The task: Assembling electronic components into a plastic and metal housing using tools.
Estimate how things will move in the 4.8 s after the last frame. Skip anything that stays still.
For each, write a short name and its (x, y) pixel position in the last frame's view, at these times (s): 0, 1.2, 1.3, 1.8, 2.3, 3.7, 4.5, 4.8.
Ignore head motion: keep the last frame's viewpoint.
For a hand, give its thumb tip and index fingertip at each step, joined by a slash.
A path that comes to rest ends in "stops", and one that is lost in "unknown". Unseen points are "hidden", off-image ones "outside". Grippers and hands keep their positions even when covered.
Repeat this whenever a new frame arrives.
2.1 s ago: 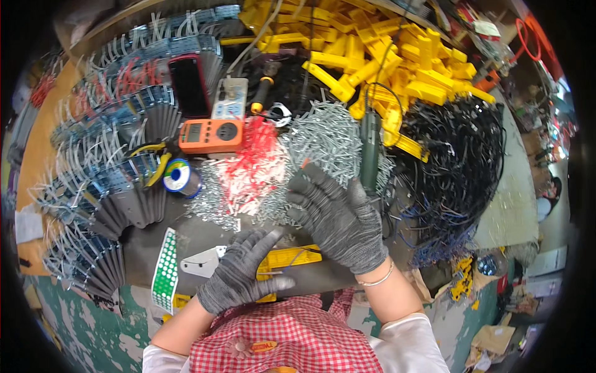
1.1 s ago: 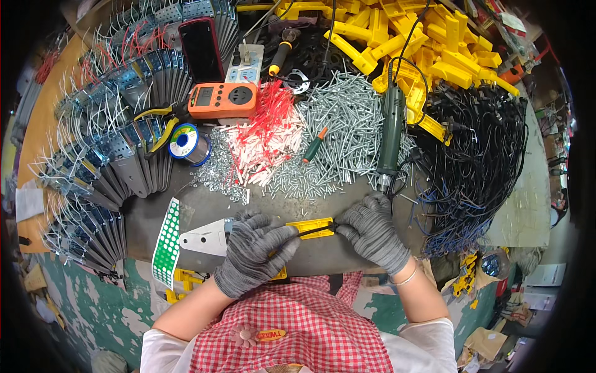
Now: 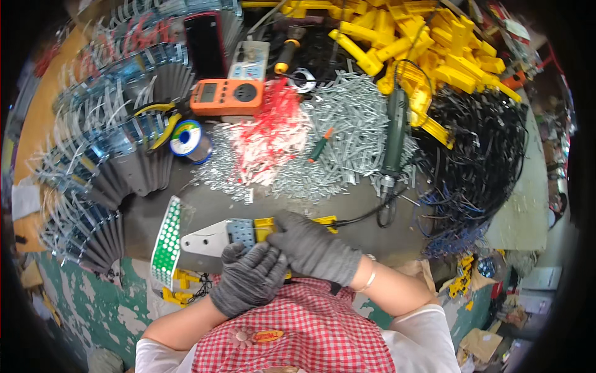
metal heating plate with yellow housing base: (259, 233) (260, 232) (258, 232) (262, 232) (253, 237) stops
yellow plastic housing cover: (427, 118) (424, 114) (432, 116) (389, 218) (280, 241) stops
left hand: (279, 272)/(281, 262) (272, 272)/(275, 261) (272, 270)/(275, 259) (275, 275)/(278, 256) (255, 294)/(262, 271) (272, 194)/(263, 190) (257, 258)/(255, 241) (271, 293)/(275, 280)
right hand: (276, 246)/(269, 233) (437, 115)/(436, 114) (450, 111)/(448, 102) (352, 223)/(353, 199) (302, 240)/(294, 217) (292, 188)/(289, 180) (270, 192)/(268, 188) (276, 223)/(272, 215)

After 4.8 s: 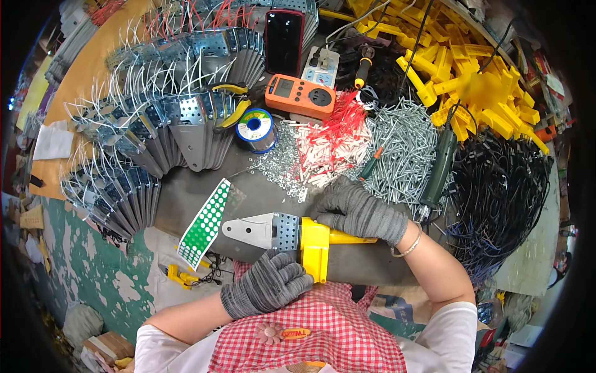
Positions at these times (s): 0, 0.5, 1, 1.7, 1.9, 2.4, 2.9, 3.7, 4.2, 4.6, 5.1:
yellow plastic housing cover: (318, 242) (315, 238) (314, 241) (311, 250) (312, 254) (314, 245) (319, 249) (318, 251) (322, 246) (320, 247) (332, 246)
left hand: (301, 292)/(308, 280) (301, 289)/(307, 278) (322, 196)/(323, 191) (360, 233)/(355, 224) (359, 236)/(365, 227) (362, 194)/(366, 186) (337, 230)/(350, 218) (342, 237)/(338, 223) (335, 219)/(328, 212) (334, 210)/(326, 207) (332, 232)/(340, 209)
right hand: (322, 226)/(318, 218) (318, 286)/(322, 277) (352, 219)/(356, 212) (359, 249)/(364, 240) (358, 249)/(363, 241) (359, 251)/(363, 242) (361, 251)/(367, 243) (381, 248)/(382, 237) (346, 251)/(351, 244) (350, 250)/(355, 246) (349, 264)/(351, 247)

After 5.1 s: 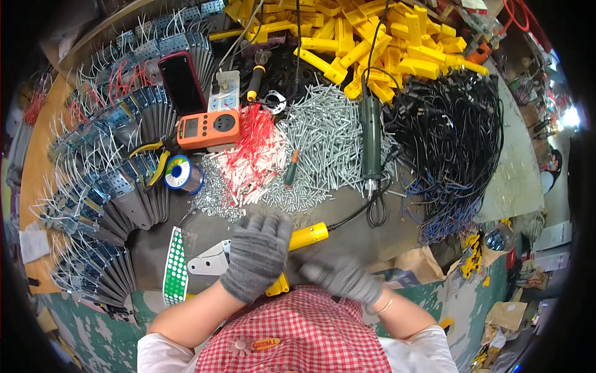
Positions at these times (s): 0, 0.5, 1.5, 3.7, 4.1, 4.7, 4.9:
metal heating plate with yellow housing base: (256, 252) (252, 253) (252, 255) (260, 245) (261, 242) (272, 235) (267, 237)
yellow plastic housing cover: (288, 253) (281, 252) (283, 256) (291, 251) (285, 246) (299, 240) (294, 238)
dark green electric screwdriver: (371, 141) (389, 140) (394, 231) (362, 310) (381, 330) (330, 325) (337, 313)
left hand: (283, 241)/(281, 217) (307, 250)/(298, 225) (311, 245)/(303, 221) (285, 243)/(269, 221) (273, 251)/(260, 226) (286, 241)/(281, 216) (281, 248)/(272, 221)
right hand: (309, 264)/(308, 246) (355, 162)/(375, 138) (321, 248)/(320, 218) (305, 317)/(308, 306) (312, 352)/(316, 330) (282, 325)/(289, 313) (288, 326)/(288, 308)

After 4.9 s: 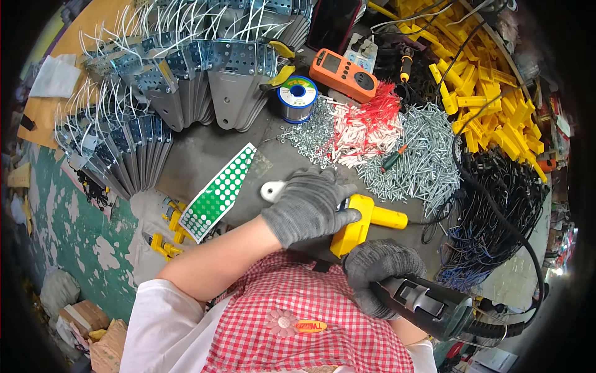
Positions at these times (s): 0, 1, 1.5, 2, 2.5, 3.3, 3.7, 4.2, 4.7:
metal heating plate with yellow housing base: (337, 205) (323, 223) (318, 222) (318, 222) (318, 222) (321, 221) (324, 220) (324, 220) (319, 218)
yellow plastic housing cover: (359, 219) (345, 235) (339, 233) stops
dark green electric screwdriver: (419, 301) (449, 193) (427, 217) (426, 215) (427, 216) (428, 217) (438, 230) (423, 241) (422, 239)
left hand: (353, 222)/(351, 193) (335, 220)/(330, 198) (300, 169)/(297, 151) (313, 217)/(319, 209) (314, 220)/(316, 209) (312, 220)/(318, 207) (305, 193)/(321, 182) (315, 185)/(323, 173) (302, 237)/(308, 226)
right hand: (355, 302)/(367, 283) (419, 198)/(410, 168) (451, 209)/(444, 207) (447, 207)/(444, 198) (448, 209)/(445, 197) (449, 215)/(447, 202) (461, 229)/(458, 210) (442, 242)/(439, 225) (442, 238)/(438, 217)

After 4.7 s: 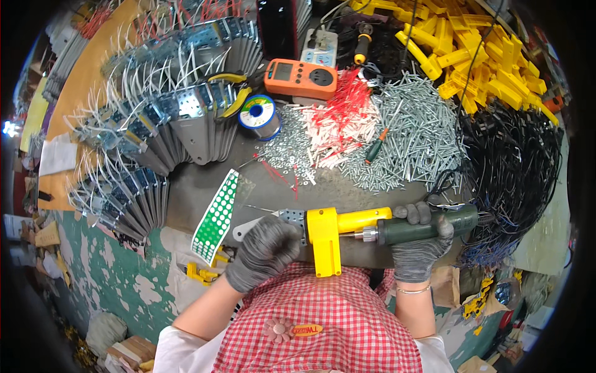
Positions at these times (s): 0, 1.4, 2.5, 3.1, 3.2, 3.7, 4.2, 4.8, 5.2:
metal heating plate with yellow housing base: (301, 227) (300, 223) (298, 221) (300, 221) (298, 221) (298, 221) (290, 222) (290, 219) (262, 223)
yellow plastic housing cover: (326, 233) (326, 232) (324, 232) (324, 233) (323, 232) (323, 233) (317, 233) (320, 222) (287, 227)
black power cord: (440, 186) (440, 186) (440, 186) (440, 186) (440, 186) (440, 186) (440, 186) (440, 186) (437, 143)
dark green electric screwdriver: (422, 227) (419, 227) (420, 230) (422, 231) (420, 230) (420, 230) (419, 235) (468, 181) (465, 188)
left hand: (296, 246)/(296, 235) (299, 253)/(303, 242) (296, 246)/(300, 234) (296, 248)/(301, 234) (295, 246)/(300, 229) (295, 244)/(303, 230) (291, 244)/(289, 234) (322, 263)/(336, 261) (259, 260)/(260, 245)
right hand: (445, 222)/(437, 199) (445, 219)/(433, 211) (442, 223)/(434, 203) (444, 223)/(433, 216) (443, 222)/(431, 223) (444, 225)/(431, 226) (437, 228)/(419, 229) (456, 171)/(462, 160) (415, 140)/(419, 132)

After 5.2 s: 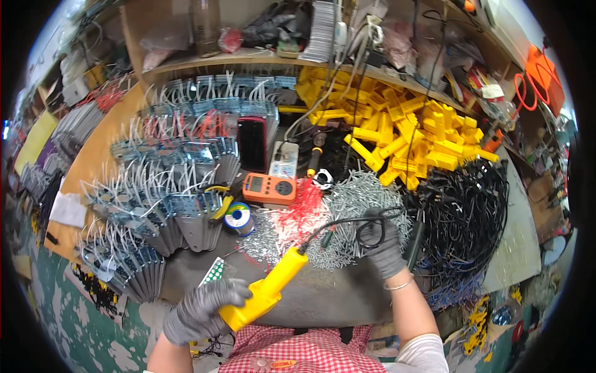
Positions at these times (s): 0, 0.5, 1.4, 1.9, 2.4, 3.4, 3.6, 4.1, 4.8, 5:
metal heating plate with yellow housing base: (244, 295) (230, 291) (230, 291) (230, 291) (236, 293) (237, 281) (241, 275) (179, 332) hidden hidden
yellow plastic housing cover: (262, 296) (232, 273) (232, 273) (232, 273) (235, 274) (234, 268) (238, 261) (194, 331) hidden hidden
black power cord: (365, 227) (260, 178) (252, 180) (252, 180) (252, 180) (252, 180) (262, 176) (160, 346) hidden hidden
green dot sticker sheet: (212, 275) (199, 298) (206, 303) (212, 302) (196, 302) (202, 298) stops
metal heating plate with white wires: hidden hidden hidden hidden hidden hidden hidden (208, 222) (264, 303) (264, 303)
left hand: (243, 319)/(244, 306) (197, 304)/(180, 292) (209, 315)/(205, 306) (216, 313)/(213, 306) (182, 308)/(160, 296) (271, 293)/(265, 282) (264, 265)/(251, 241) (162, 363)/(159, 348) (226, 346)/(222, 343) (257, 354)/(252, 345)
right hand: (360, 224)/(364, 217) (286, 184)/(293, 173) (212, 309)/(214, 305) (215, 310)/(216, 305) (236, 264)/(231, 259) (260, 208)/(263, 192) (285, 176)/(287, 165) (190, 216)/(195, 205) (289, 306)/(292, 280) (314, 301)/(318, 294)

